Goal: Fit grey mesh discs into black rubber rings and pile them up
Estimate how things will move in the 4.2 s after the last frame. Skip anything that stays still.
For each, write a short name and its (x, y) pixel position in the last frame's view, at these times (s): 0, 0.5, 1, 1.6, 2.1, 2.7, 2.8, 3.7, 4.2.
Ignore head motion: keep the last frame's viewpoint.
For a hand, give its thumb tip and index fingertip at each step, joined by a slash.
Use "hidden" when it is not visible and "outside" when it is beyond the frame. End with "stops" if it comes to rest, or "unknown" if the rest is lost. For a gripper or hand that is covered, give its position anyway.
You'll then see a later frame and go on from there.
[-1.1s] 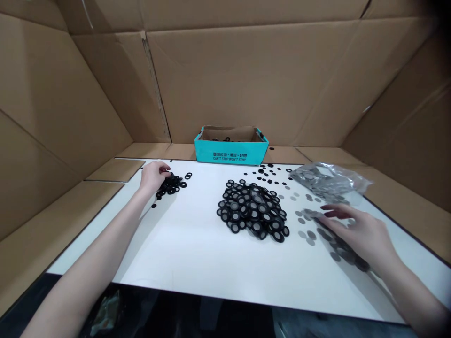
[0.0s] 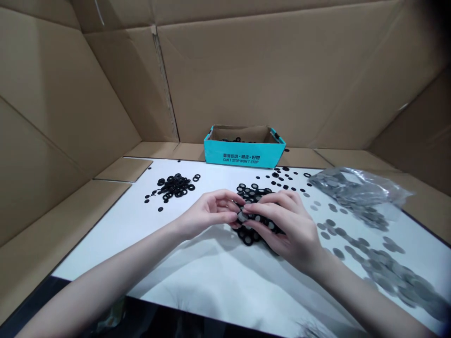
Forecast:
black rubber ring: (241, 214) (245, 219) (250, 221) (248, 226) (250, 225) (249, 224) (250, 224) (251, 225) (248, 228)
grey mesh disc: (242, 217) (245, 219) (250, 220) (248, 226) (250, 225) (249, 224) (250, 224) (251, 225) (248, 228)
left hand: (241, 217)/(242, 205) (246, 218)/(244, 206) (251, 219)/(246, 213) (248, 228)/(245, 221) (247, 228)/(250, 221) (245, 227)/(250, 220) (247, 227)/(252, 221) (247, 228)/(250, 216) (243, 230)/(248, 224)
right hand: (252, 215)/(242, 211) (251, 221)/(255, 206) (251, 222)/(258, 212) (254, 225)/(270, 220) (252, 225)/(261, 216) (254, 224)/(265, 218) (255, 222)/(264, 217) (254, 223)/(265, 218) (252, 226)/(267, 225)

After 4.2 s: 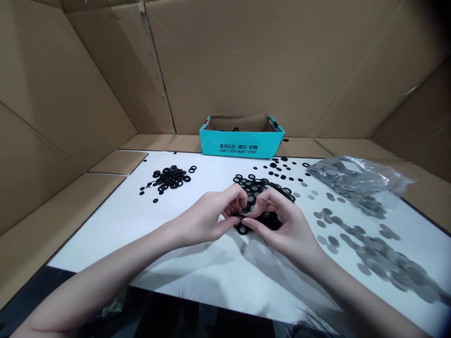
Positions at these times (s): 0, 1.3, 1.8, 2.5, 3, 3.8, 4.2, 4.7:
black rubber ring: (242, 217) (244, 214) (249, 218) (253, 219) hidden hidden (250, 215) (249, 216)
grey mesh disc: (242, 217) (244, 214) (249, 218) (253, 219) hidden hidden (250, 215) (249, 216)
left hand: (237, 219)/(241, 213) (240, 215)/(242, 208) (251, 230)/(255, 206) (259, 238)/(264, 219) (249, 225)/(265, 228) (248, 220)/(263, 215) (245, 220)/(254, 208) (241, 214)/(251, 205)
right hand: (247, 215)/(261, 213) (250, 212)/(260, 213) (250, 214)/(263, 205) (252, 219)/(261, 201) (249, 222)/(257, 202) (251, 214)/(263, 198) (250, 214)/(263, 199) (253, 216)/(254, 207)

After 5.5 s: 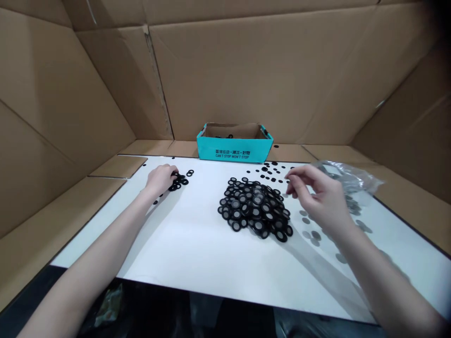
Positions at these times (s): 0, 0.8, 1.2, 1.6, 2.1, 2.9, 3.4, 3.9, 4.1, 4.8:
black rubber ring: hidden (171, 171) (172, 171) (180, 170) (228, 192) (231, 203) (234, 203) (231, 211) (230, 214) (231, 209)
grey mesh disc: hidden (332, 224) (344, 216) (275, 196) (229, 198) (232, 204) (234, 204) (231, 211) (230, 213) (231, 208)
left hand: (179, 177)/(176, 172) (168, 174)/(173, 168) (168, 171)/(170, 166) (185, 167)/(183, 169) (230, 195)/(226, 191) (233, 203)/(233, 190) (235, 203)/(232, 188) (235, 214)/(234, 197) (235, 219)/(236, 199) (233, 211)/(235, 194)
right hand: (287, 179)/(284, 177) (334, 227)/(335, 221) (343, 219)/(345, 211) (277, 200)/(282, 181) (235, 201)/(225, 183) (236, 204)/(240, 186) (238, 205)/(240, 191) (237, 210)/(243, 194) stops

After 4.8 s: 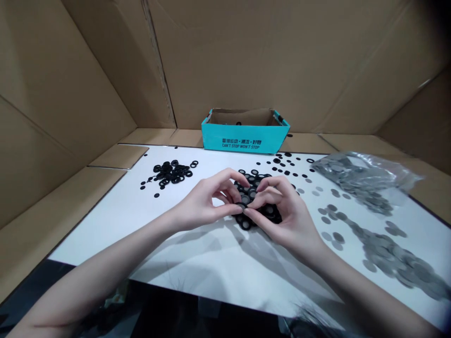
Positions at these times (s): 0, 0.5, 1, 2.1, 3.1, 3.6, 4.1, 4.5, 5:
left hand: (244, 210)/(246, 190) (237, 212)/(249, 197) (240, 213)/(250, 206) (241, 211)/(249, 203) (242, 210)/(248, 203) (239, 214)/(249, 209) (243, 213)/(250, 205) (241, 211)/(248, 201) (238, 215)/(250, 210)
right hand: (248, 207)/(260, 192) (247, 211)/(256, 196) (248, 214)/(256, 196) (248, 211)/(259, 197) (248, 211)/(255, 198) (250, 211)/(260, 200) (251, 210)/(263, 200) (249, 208)/(261, 196) (250, 214)/(257, 205)

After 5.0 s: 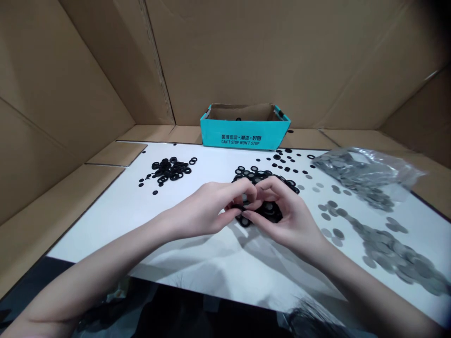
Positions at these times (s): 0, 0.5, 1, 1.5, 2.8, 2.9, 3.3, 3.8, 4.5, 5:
black rubber ring: (241, 209) (244, 208) (245, 203) (241, 208) (248, 202) (249, 205) (252, 209) (251, 214) (262, 187) hidden
grey mesh disc: (241, 209) (244, 208) (245, 203) (241, 208) (248, 202) (249, 205) (252, 209) (251, 214) (262, 187) hidden
left hand: (237, 212)/(249, 207) (241, 210)/(250, 203) (242, 204)/(250, 195) (235, 211)/(249, 203) (252, 215)/(260, 187) (255, 219)/(263, 190) (259, 222)/(268, 196) (244, 212)/(273, 210) (180, 159)/(181, 152) (166, 163)/(171, 161)
right hand: (249, 210)/(256, 202) (251, 208)/(257, 203) (249, 204)/(260, 194) (248, 207)/(258, 197) (252, 202)/(268, 191) (252, 203)/(264, 189) (255, 207)/(254, 189) (251, 215)/(259, 189) (269, 184)/(267, 184) (341, 190)/(324, 172)

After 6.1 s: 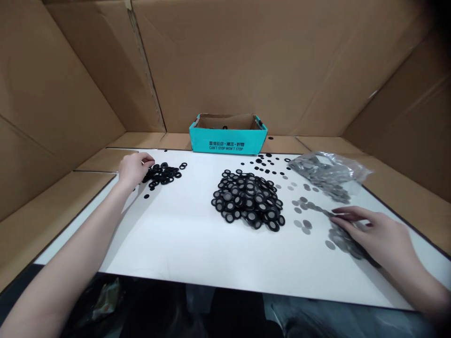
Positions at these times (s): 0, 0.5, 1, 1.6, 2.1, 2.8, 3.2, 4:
black rubber ring: (151, 164) (153, 162) (159, 160) (217, 189) (221, 198) (224, 201) (224, 204) (222, 210)
grey mesh disc: (330, 215) (344, 211) (339, 200) (230, 194) (222, 197) (224, 200) (224, 203) (222, 209)
left hand: (152, 162)/(153, 163) (154, 162)/(156, 162) (162, 162)/(162, 161) (217, 192)/(215, 188) (222, 203)/(223, 192) (223, 201)/(228, 193) (224, 204)/(226, 194) (219, 211)/(223, 205)
right hand: (332, 218)/(334, 215) (343, 213)/(345, 214) (337, 202)/(339, 203) (232, 191)/(233, 195) (224, 194)/(229, 189) (225, 201)/(232, 191) (226, 206)/(234, 193) (227, 210)/(242, 205)

